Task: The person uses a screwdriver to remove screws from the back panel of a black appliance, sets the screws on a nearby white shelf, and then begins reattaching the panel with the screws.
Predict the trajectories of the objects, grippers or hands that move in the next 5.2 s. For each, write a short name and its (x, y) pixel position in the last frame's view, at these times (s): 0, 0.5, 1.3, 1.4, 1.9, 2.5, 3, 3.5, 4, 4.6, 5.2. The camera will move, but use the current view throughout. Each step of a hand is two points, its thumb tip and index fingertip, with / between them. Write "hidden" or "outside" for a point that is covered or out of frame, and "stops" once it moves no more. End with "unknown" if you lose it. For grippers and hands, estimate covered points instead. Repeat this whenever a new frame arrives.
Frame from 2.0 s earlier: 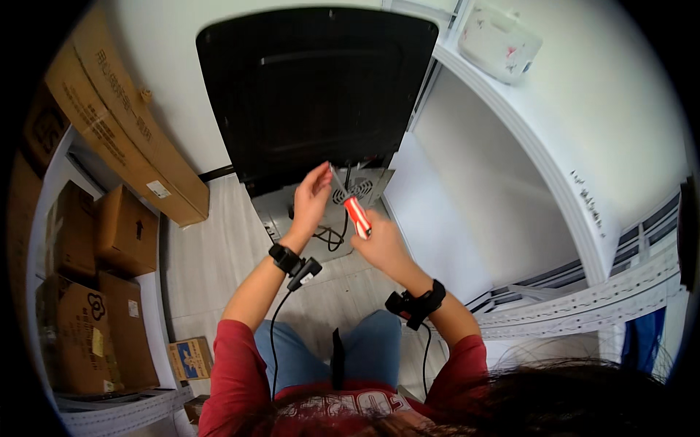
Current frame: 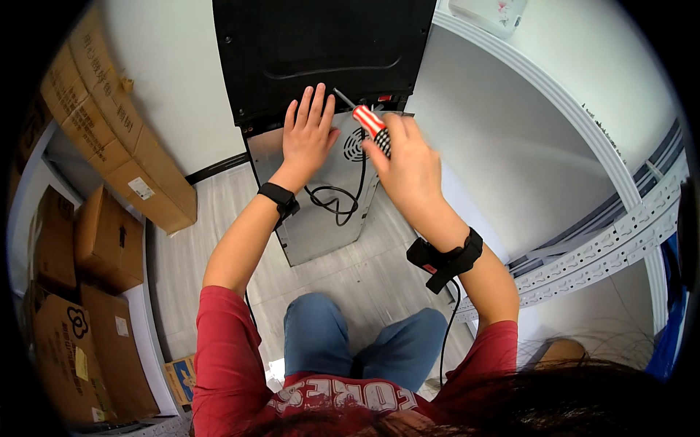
left hand: (335, 131)/(332, 97) (334, 131)/(335, 100) (335, 129)/(336, 100) (336, 129)/(336, 99) (336, 129)/(336, 99) (360, 136)/(354, 100) (374, 128)/(374, 104) (363, 126)/(366, 103) (372, 128)/(377, 104) (367, 127)/(369, 104) (365, 123)/(371, 98)
right hand: (377, 153)/(388, 126) (373, 156)/(387, 130) (381, 151)/(394, 126) (385, 149)/(398, 123) (376, 150)/(394, 122) (376, 126)/(399, 129) (372, 151)/(393, 136) (369, 144)/(394, 132) (372, 147)/(396, 134) (361, 148)/(386, 140) (366, 142)/(393, 131)

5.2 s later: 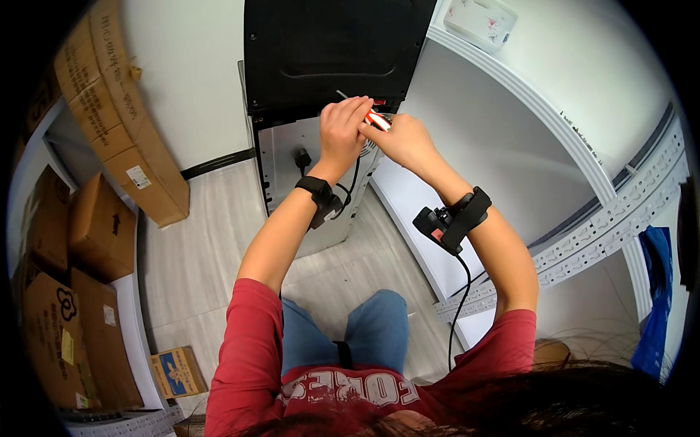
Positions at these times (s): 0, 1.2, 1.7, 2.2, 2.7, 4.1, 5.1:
right hand: (365, 137)/(389, 130) (372, 140)/(394, 122) (365, 136)/(386, 121) (368, 139)/(389, 124) (364, 143)/(382, 126) (375, 129)/(397, 113) (372, 141)/(391, 129)

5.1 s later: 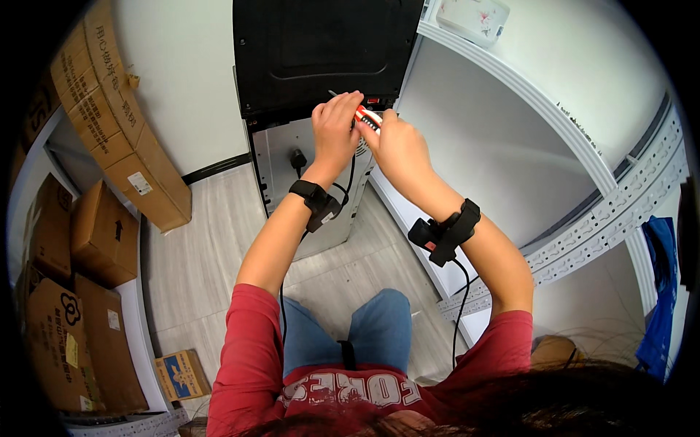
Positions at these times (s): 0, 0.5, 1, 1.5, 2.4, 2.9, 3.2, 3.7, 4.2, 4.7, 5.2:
left hand: (358, 121)/(362, 95) (357, 123)/(362, 99) (357, 124)/(365, 100) (358, 124)/(364, 102) (356, 125)/(360, 104) (357, 126)/(362, 102) (352, 129)/(356, 106) (354, 130)/(360, 109) stops
right hand: (364, 139)/(382, 126) (365, 140)/(386, 127) (362, 133)/(382, 115) (358, 136)/(377, 105) (355, 137)/(374, 105) (363, 136)/(379, 105) (363, 139)/(381, 119) (358, 146)/(378, 126) (354, 145)/(378, 127) (358, 134)/(380, 121) (356, 135)/(374, 128)

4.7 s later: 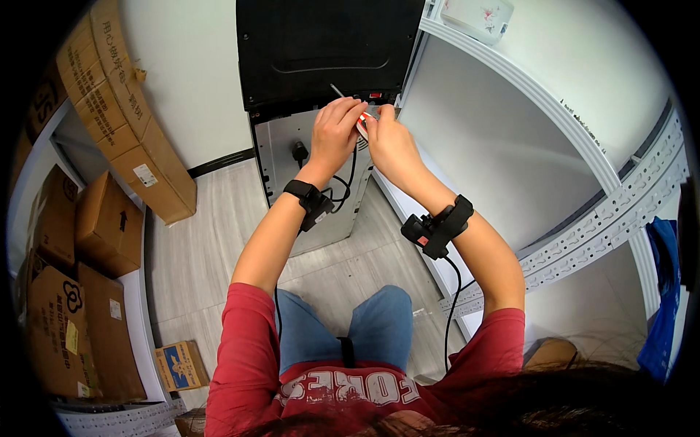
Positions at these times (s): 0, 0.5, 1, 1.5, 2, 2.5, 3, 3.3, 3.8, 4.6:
screwdriver with stars-and-stripes handle: (360, 115) (357, 113) (369, 135) (383, 127) (499, 98) (594, 151) (589, 148) (584, 150) (583, 154) (574, 121)
left hand: (355, 123)/(362, 106) (354, 123)/(359, 106) (366, 133)/(378, 119) (383, 137)/(394, 121) (486, 72)/(487, 63) (585, 115)/(585, 111) (570, 135)/(572, 129) (570, 146)/(573, 142) (573, 148)/(574, 145) (560, 79)/(560, 79)
right hand: (359, 126)/(381, 114) (356, 127)/(375, 121) (376, 131)/(386, 140) (382, 152)/(393, 137) (502, 123)/(506, 122) (584, 158)/(587, 164) (584, 155)/(583, 157) (580, 156)/(579, 158) (578, 158)/(579, 162) (578, 136)/(582, 141)

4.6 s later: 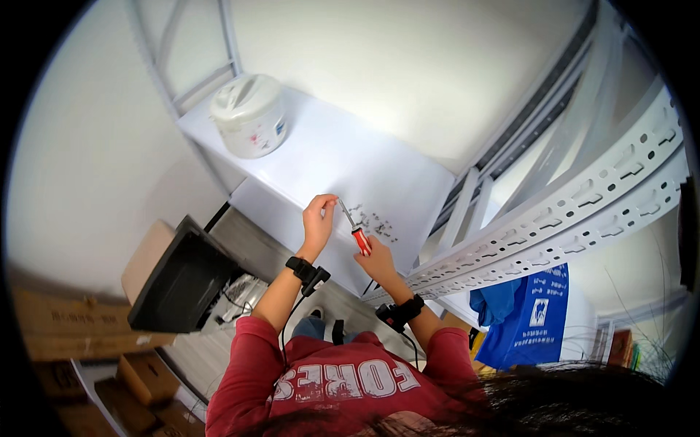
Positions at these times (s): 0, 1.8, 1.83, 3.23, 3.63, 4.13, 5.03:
screwdriver with stars-and-stripes handle: (357, 229) (263, 294) (264, 294) (255, 270) stops
small metal screw: (337, 199) (239, 274) (241, 275) (234, 254) hidden hidden hidden
left hand: (332, 202)/(333, 197) (249, 287)/(241, 273) (250, 287)/(242, 274) (248, 261)/(236, 253) (256, 269)/(249, 266) stops
right hand: (356, 254)/(366, 248) (269, 310)/(272, 299) (270, 310)/(273, 298) (266, 280)/(267, 272) (264, 280)/(262, 269) (263, 285)/(262, 276) (266, 278)/(266, 265)

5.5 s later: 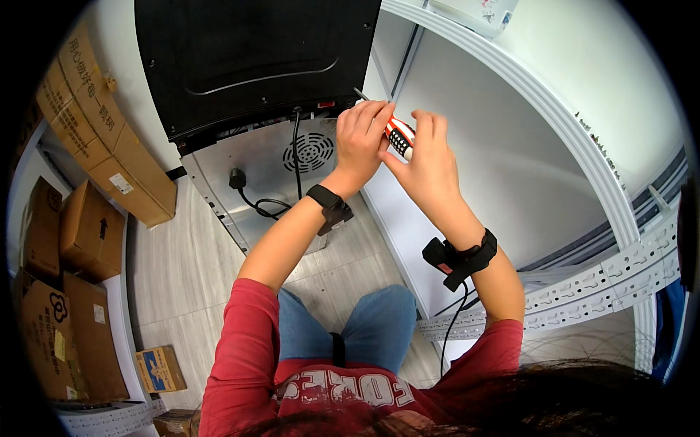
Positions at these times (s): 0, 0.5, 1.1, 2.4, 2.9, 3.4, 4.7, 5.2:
right hand: (389, 140)/(413, 117) (390, 145)/(410, 119) (387, 141)/(412, 111) (389, 140)/(405, 131) (383, 139)/(402, 121) (386, 145)/(405, 117) (391, 143)/(406, 121) (384, 146)/(398, 122)

